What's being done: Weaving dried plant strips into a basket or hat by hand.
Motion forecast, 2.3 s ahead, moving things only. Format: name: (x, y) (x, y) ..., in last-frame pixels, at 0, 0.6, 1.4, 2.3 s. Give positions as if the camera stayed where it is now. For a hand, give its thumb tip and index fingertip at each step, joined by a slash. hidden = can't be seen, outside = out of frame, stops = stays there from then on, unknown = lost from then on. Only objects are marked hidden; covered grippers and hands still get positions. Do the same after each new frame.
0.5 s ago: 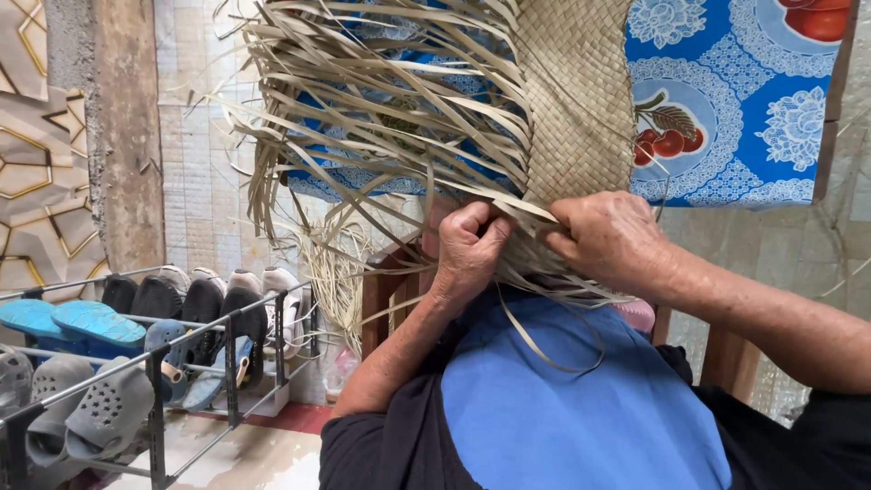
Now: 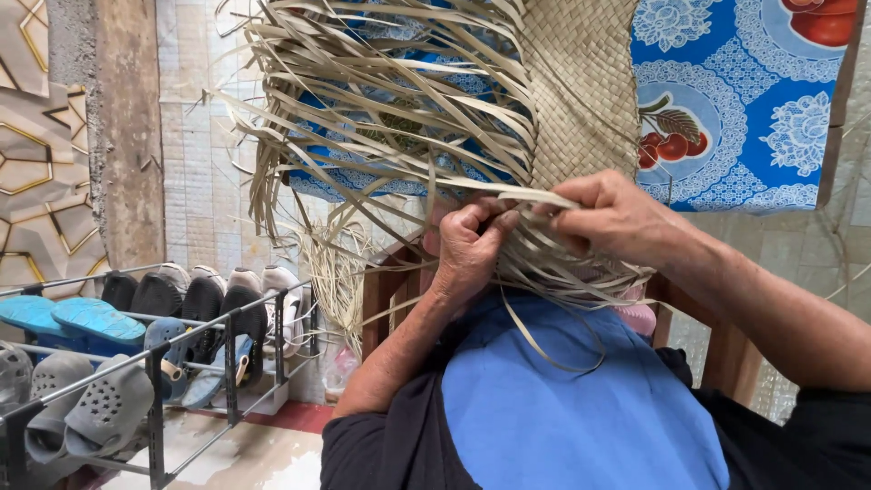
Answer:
right hand: (549, 226)/(547, 250) (522, 193)/(533, 205) (564, 221)/(577, 222) (553, 223)/(569, 249)

